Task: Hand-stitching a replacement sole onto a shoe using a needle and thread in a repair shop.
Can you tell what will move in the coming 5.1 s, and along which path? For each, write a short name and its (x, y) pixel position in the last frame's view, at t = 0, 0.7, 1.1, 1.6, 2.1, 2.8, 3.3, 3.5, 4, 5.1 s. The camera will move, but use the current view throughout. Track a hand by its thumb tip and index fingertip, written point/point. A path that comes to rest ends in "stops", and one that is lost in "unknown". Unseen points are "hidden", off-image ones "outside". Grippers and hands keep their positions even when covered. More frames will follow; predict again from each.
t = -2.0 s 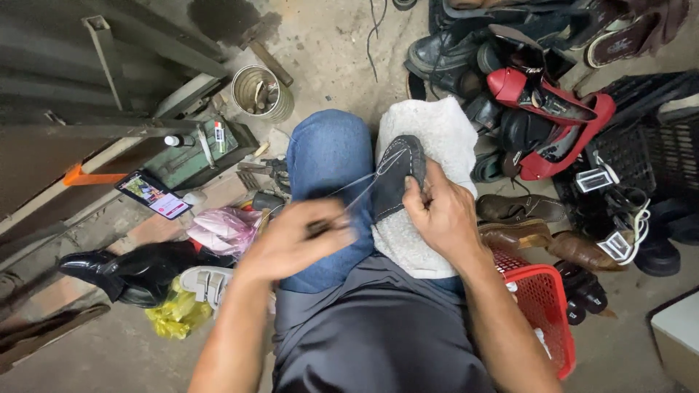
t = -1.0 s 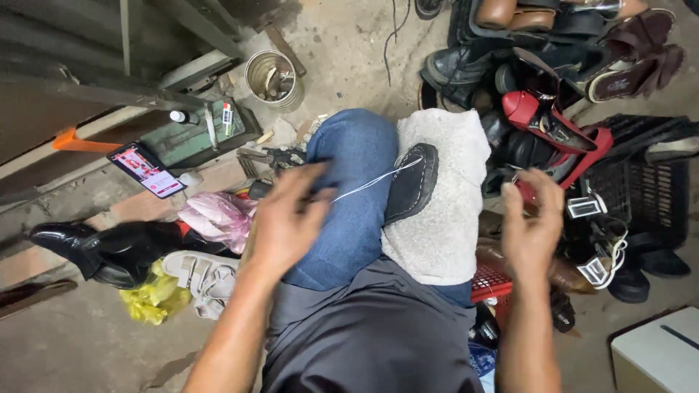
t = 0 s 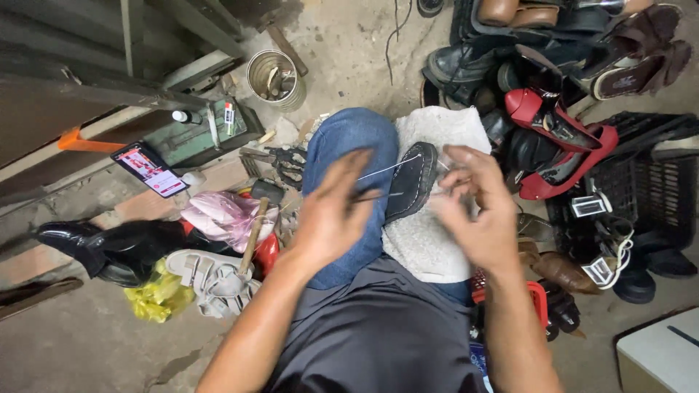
black shoe sole with white stitching: (412, 181) (441, 177) (448, 173) (449, 171) (448, 173) (410, 178) (408, 181) (408, 183) (410, 185) (428, 185)
white thread: (384, 169) (424, 174) (424, 158) (424, 158) (424, 158) (440, 172) (451, 183) (435, 169) (397, 169) (335, 178)
stitching awl: (360, 198) (420, 172) (448, 163) (448, 161) (448, 162) hidden hidden hidden (369, 171) (395, 193)
left hand: (371, 194)/(365, 157) (418, 187)/(426, 164) (428, 186)/(442, 178) (426, 184)/(447, 172) (424, 182)/(449, 171) (390, 175)/(419, 155) (395, 169)/(403, 165) (409, 166)/(399, 170) (397, 177)/(371, 177) (414, 197)/(420, 189)
right hand: (433, 196)/(451, 155) (436, 194)/(456, 202) (448, 183)/(456, 190) (449, 183)/(454, 186) (446, 186)/(455, 191) (500, 170)/(500, 173) (464, 196)/(456, 189) (459, 181)/(455, 169) (445, 187)/(449, 150) (422, 204)/(445, 176)

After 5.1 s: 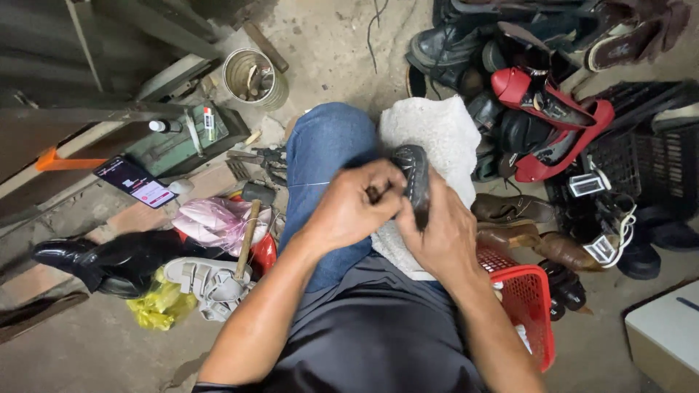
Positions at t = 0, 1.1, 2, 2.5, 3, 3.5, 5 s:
black shoe sole with white stitching: (410, 183) (408, 183) (401, 188) (409, 184) (412, 183) (424, 173) (385, 186)
white thread: (311, 184) (352, 177) (352, 184) (391, 177) (408, 181) (432, 160) hidden
stitching awl: (376, 194) (263, 215) (318, 212) (343, 210) (375, 209) hidden hidden
left hand: (396, 197)/(401, 188) (299, 220)/(288, 229) (274, 210)/(268, 187) (346, 216)/(365, 201) (366, 223)/(381, 200) (407, 184)/(427, 168) (365, 180)/(388, 158)
right hand: (405, 204)/(427, 173) (424, 188)/(442, 203) (577, 164)/(551, 196) (418, 202)/(450, 158) (426, 190)/(438, 186) (431, 186)/(437, 187) (481, 169)/(497, 153)

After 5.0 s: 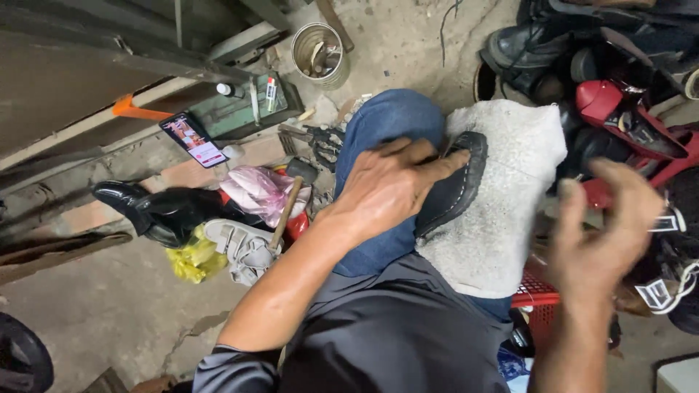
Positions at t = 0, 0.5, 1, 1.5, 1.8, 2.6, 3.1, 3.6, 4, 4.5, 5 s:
black shoe sole with white stitching: (453, 183) (431, 194) (430, 208) (431, 171) (422, 166) (426, 168) (426, 168) (444, 161) (443, 171) (436, 202) (443, 194)
white thread: hidden (514, 236) (459, 192) (462, 147) (451, 132) (401, 128) (415, 130) (442, 147) (460, 130) (421, 166) hidden
stitching awl: hidden hidden hidden hidden (392, 136) (349, 160) (387, 153) (416, 188) (452, 144) (384, 202) hidden
left hand: (433, 173)/(464, 154) (395, 181)/(431, 164) (408, 196)/(437, 176) (421, 149)/(426, 139) (424, 143)/(390, 142) (370, 171)/(338, 173) (413, 154)/(411, 133) (435, 177)/(433, 183) (447, 139)/(449, 138) (415, 214)/(392, 216) unknown
right hand: (566, 183)/(588, 167) (521, 243)/(510, 237) (465, 203)/(469, 185) (467, 168)/(468, 139) (463, 154)/(455, 142) (484, 172)/(465, 164) (503, 195)/(499, 201) (447, 176)/(460, 157) (457, 167)/(468, 168) (463, 165)/(469, 157) (459, 172)/(483, 171)

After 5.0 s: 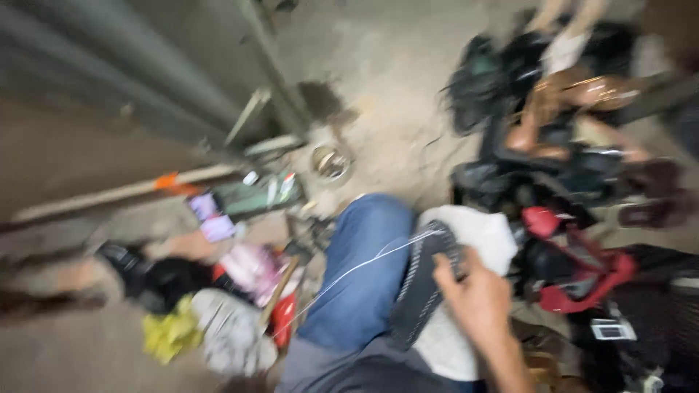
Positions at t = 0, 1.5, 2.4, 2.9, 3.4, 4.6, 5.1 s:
black shoe sole with white stitching: (424, 282) (430, 266) (444, 264) (444, 264) (429, 260) (423, 262) (421, 259)
white thread: hidden (438, 242) (452, 252) (450, 250) hidden (439, 239) (439, 224)
stitching awl: hidden (406, 268) (441, 243) (441, 242) hidden (420, 232) (416, 231)
right hand: (437, 264)/(455, 266) (509, 279)/(505, 263) (459, 267)/(461, 276) (458, 267)/(465, 282) (434, 258)/(446, 268) (449, 256)/(446, 250) (455, 267)/(448, 265)

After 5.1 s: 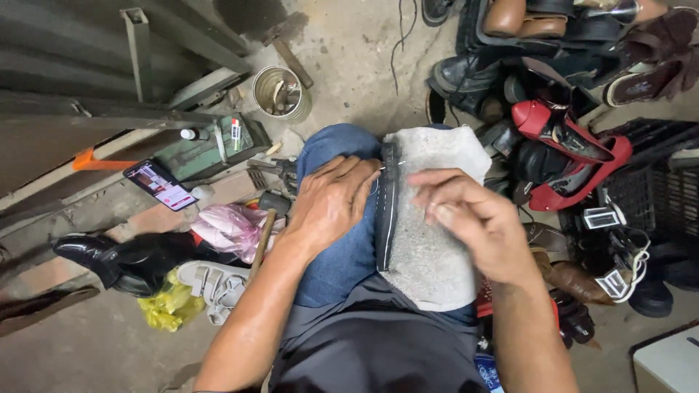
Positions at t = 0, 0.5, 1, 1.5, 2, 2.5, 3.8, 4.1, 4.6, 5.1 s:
white thread: (403, 156) (410, 166) (379, 173) (356, 176) (374, 181) (392, 186) (351, 200) (355, 202) (370, 182) (403, 176)
stitching awl: (378, 169) (372, 173) (368, 177) (321, 192) (367, 183) (369, 235) hidden hidden (351, 206) (386, 210)
left hand: (375, 169)/(377, 179) (374, 172)/(381, 172) (388, 184)/(360, 175) (347, 194)/(329, 200) (378, 182)/(385, 169) (383, 218)/(371, 233) (230, 313)/(228, 314) (238, 350)/(239, 357) (362, 203)/(360, 171) (386, 198)/(401, 177)
right hand: (428, 206)/(421, 204) (417, 185)/(409, 162) (424, 184)/(398, 159) (441, 214)/(426, 210) (391, 206)/(423, 163) (402, 200)/(416, 202) (439, 185)/(440, 197) (494, 185)/(493, 199) (403, 211)/(423, 156) (404, 216)/(418, 190)

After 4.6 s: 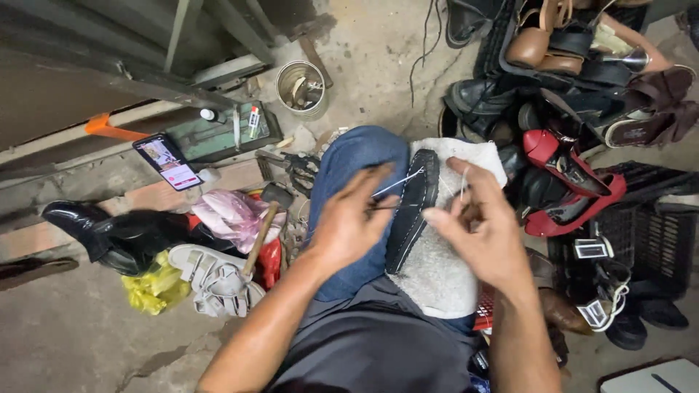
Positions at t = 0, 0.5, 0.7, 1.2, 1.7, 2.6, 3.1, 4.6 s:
white thread: (400, 181) (428, 181) (433, 185) (358, 204) (380, 190) (393, 197) (390, 190) (427, 187)
stitching awl: (377, 203) (410, 211) (416, 214) (368, 216) (323, 217) (358, 219) (351, 209) (409, 208)
left hand: (388, 201)/(390, 170) (412, 199)/(428, 181) (410, 205)/(428, 190) (258, 255)/(259, 270) (336, 213)/(344, 207) (371, 219)/(387, 216) (375, 205)/(372, 211) (400, 206)/(420, 187)
right hand: (429, 213)/(455, 163) (426, 219)/(441, 196) (432, 209)/(443, 216) (443, 214)/(457, 212) (422, 209)/(441, 203) (404, 199)/(422, 211) (401, 198)/(421, 211) (430, 230)/(445, 220)

